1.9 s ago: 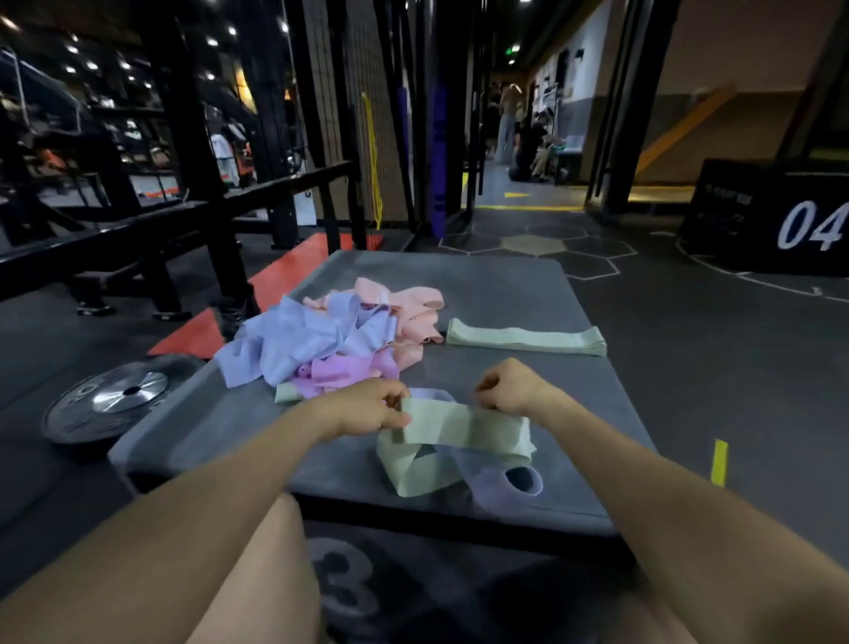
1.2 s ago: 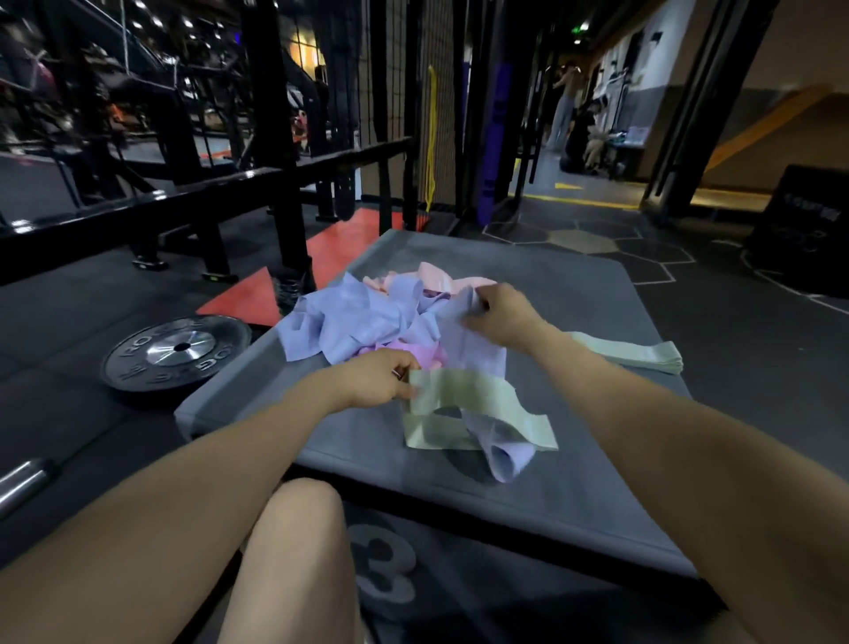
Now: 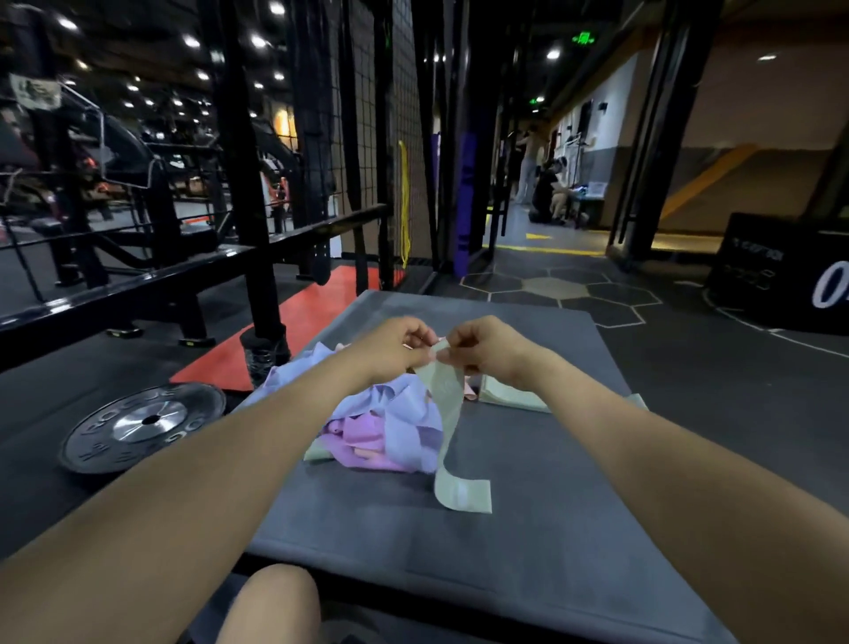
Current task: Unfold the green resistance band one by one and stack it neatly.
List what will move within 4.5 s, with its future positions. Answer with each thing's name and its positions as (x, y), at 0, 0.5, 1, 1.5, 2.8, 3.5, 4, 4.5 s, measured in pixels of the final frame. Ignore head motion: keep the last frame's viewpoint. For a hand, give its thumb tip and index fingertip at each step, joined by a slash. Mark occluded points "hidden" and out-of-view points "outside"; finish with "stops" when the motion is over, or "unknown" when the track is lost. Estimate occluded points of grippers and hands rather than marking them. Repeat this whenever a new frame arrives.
green resistance band: (446, 432) (534, 359) (546, 376) (558, 386) (545, 398) (569, 402) stops
left hand: (433, 354)/(437, 344) (483, 276)/(491, 271) (468, 338)/(474, 335) (475, 364)/(479, 365) (484, 391)/(487, 383) (457, 384)/(459, 368) (339, 427)/(347, 407) (317, 461)/(312, 439)
right hand: (437, 357)/(453, 360) (532, 392)/(538, 376) (633, 422)/(632, 422) (642, 395)/(649, 390) (546, 413)/(549, 385) (501, 406)/(506, 379) (406, 442)/(410, 411) (365, 463)/(364, 429)

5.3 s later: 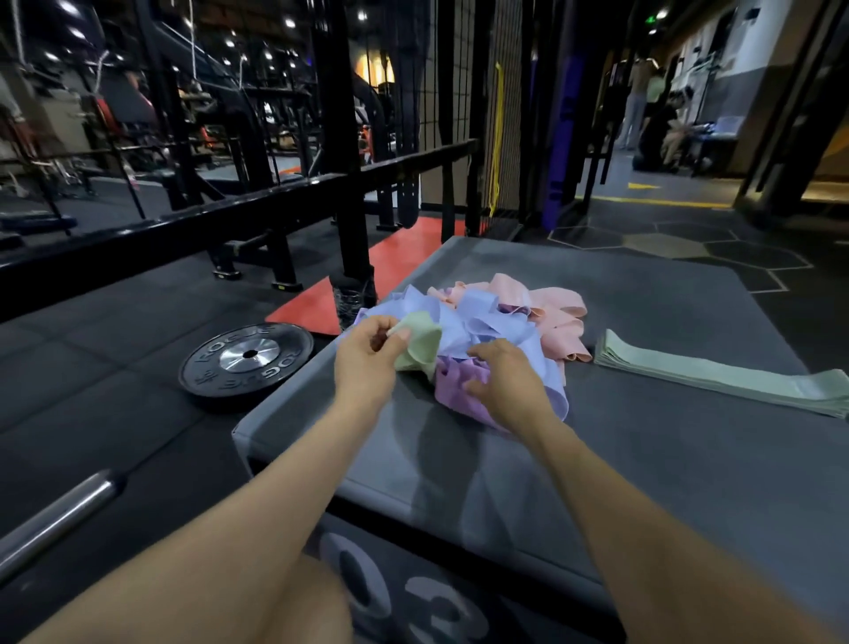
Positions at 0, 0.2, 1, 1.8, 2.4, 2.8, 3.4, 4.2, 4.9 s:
green resistance band: (418, 343) (425, 325) (588, 359) (634, 436) (626, 430) (607, 393) (583, 388) (596, 412) (564, 417)
left hand: (408, 329)/(408, 333) (423, 281)/(423, 282) (513, 343)/(523, 339) (605, 411)/(594, 376) (614, 363)/(626, 365) (556, 334)/(562, 334) (494, 336)/(500, 329) (497, 359)/(501, 352) (501, 361)/(502, 350)
right hand: (473, 381)/(469, 356) (456, 365)/(463, 336) (607, 375)/(613, 393) (639, 380)/(634, 383) (626, 412)/(658, 407) (639, 432)/(624, 410) (672, 418)/(680, 417) (733, 439)/(726, 430) (655, 434)/(649, 435)

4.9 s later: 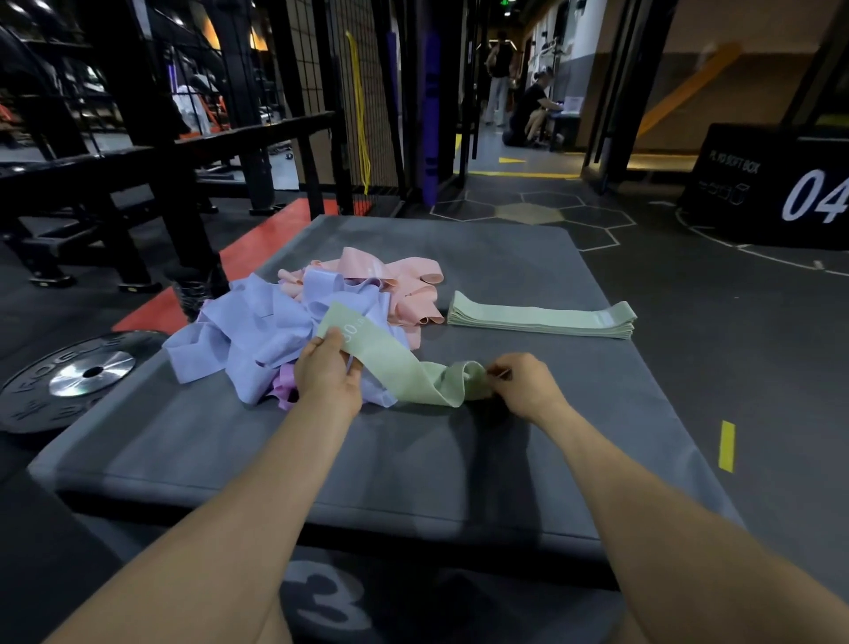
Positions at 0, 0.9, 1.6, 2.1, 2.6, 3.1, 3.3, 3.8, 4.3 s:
green resistance band: (409, 376) (459, 371) (535, 297) (538, 313) (533, 317) (530, 314) (530, 312) (513, 300) (513, 300)
left hand: (342, 333)/(340, 321) (360, 325)/(360, 315) (443, 272)/(447, 272) (462, 301)/(456, 295) (472, 309)/(465, 281) (464, 326)/(467, 299) (465, 327)/(468, 295) (362, 283)/(365, 264) (264, 360)/(265, 337)
right hand: (488, 376)/(485, 379) (544, 371)/(566, 378) (634, 293)/(626, 288) (636, 301)/(625, 296) (565, 302)/(566, 281) (526, 335)/(528, 306) (525, 335)/(527, 301) (409, 297)/(415, 272) (297, 311)/(306, 276)

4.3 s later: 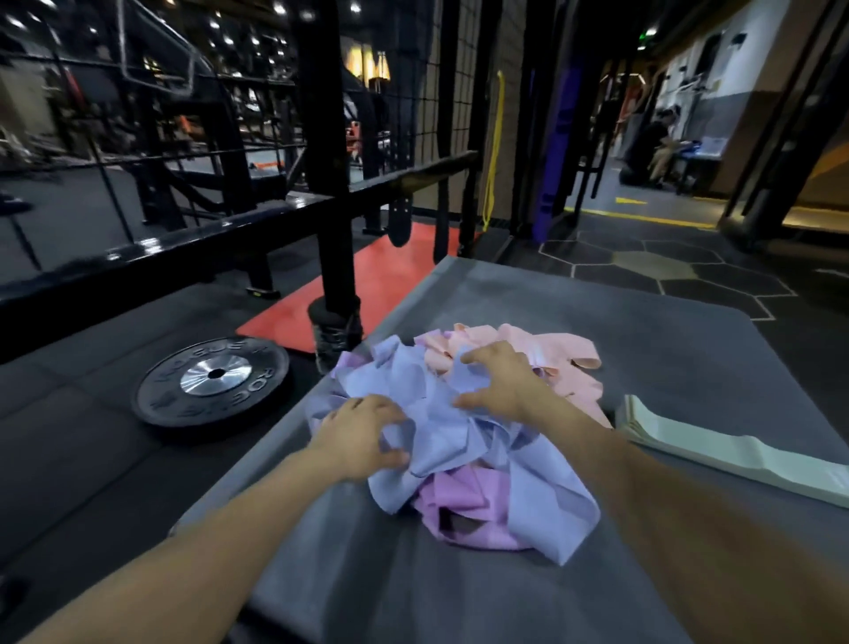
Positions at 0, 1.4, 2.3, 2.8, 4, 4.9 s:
green resistance band: hidden hidden hidden hidden (494, 264) (688, 409)
pile of lavender, pink and purple bands: (451, 425) (451, 433) (463, 429) (466, 429) (468, 395) (445, 420)
left hand: (413, 458)/(406, 417) (404, 449)/(404, 398) (380, 375)/(372, 352) (461, 333)/(449, 303) (460, 283)/(459, 270) (631, 366)/(629, 381)
right hand: (452, 401)/(462, 354) (474, 389)/(465, 361) (451, 393)/(439, 371) (516, 322)/(503, 320) (505, 248)/(501, 256) (798, 271)/(786, 275)

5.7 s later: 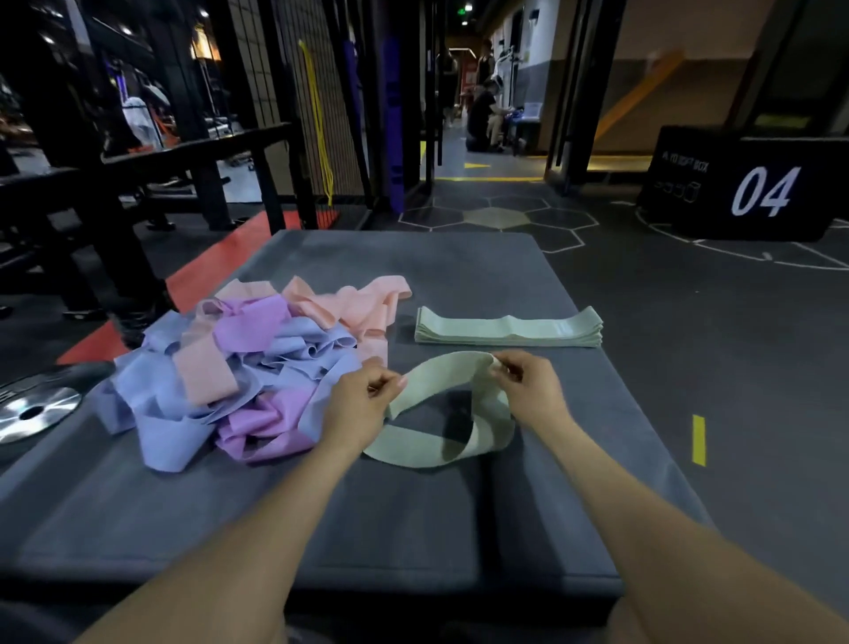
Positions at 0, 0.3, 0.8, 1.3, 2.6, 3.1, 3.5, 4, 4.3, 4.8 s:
green resistance band: (444, 378) (438, 360) (424, 383) (424, 403) (443, 384) (434, 364) (450, 360) (448, 390) (454, 401) (494, 343)
left hand: (402, 379)/(403, 390) (400, 360)/(402, 366) (385, 350)/(380, 355) (401, 343)/(390, 342) (363, 349)/(360, 341) (350, 353)/(350, 340) (342, 361)/(343, 347) (339, 359)/(344, 351) (350, 360)/(351, 353) (388, 322)/(389, 324)
right hand: (494, 370)/(482, 362) (487, 367)/(481, 343) (430, 392)/(443, 368) (424, 349)/(444, 371) (521, 347)/(524, 344) (521, 352)/(517, 355) (572, 349)/(560, 355) (575, 353)/(567, 362) (555, 394)/(565, 375) (597, 332)/(600, 331)

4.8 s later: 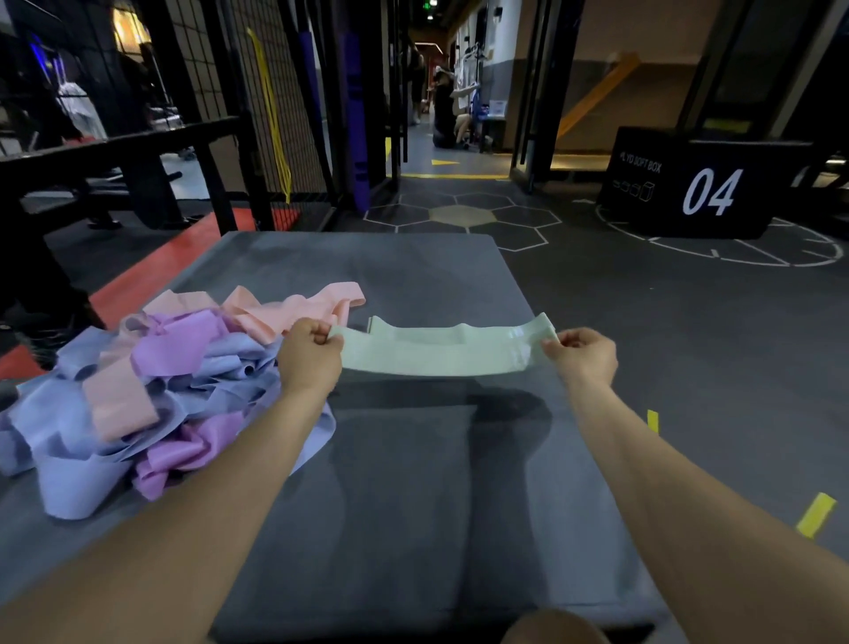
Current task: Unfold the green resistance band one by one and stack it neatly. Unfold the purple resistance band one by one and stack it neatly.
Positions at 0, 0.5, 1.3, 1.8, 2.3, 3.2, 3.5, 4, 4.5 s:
green resistance band: (444, 356) (461, 329) (447, 335) (446, 340) (472, 340) (472, 340) (472, 340) (472, 340) hidden
pile of lavender, pink and purple bands: (179, 385) (179, 385) (179, 385) (179, 385) (179, 385) (179, 385) (179, 385) (219, 391) (239, 358)
left hand: (332, 336)/(333, 339) (376, 303)/(372, 300) (395, 345)/(384, 297) (388, 352)/(388, 320) (462, 355)/(458, 312) (276, 363)/(280, 329) (160, 422)/(153, 370) (114, 427)/(100, 401) (103, 355)/(91, 327)
right hand: (548, 341)/(551, 341) (546, 309)/(548, 309) (443, 346)/(446, 309) (442, 356)/(442, 319) (511, 358)/(509, 323) (335, 368)/(340, 333) (229, 399)/(238, 330) (207, 400)/(168, 365) (235, 261)/(208, 255)

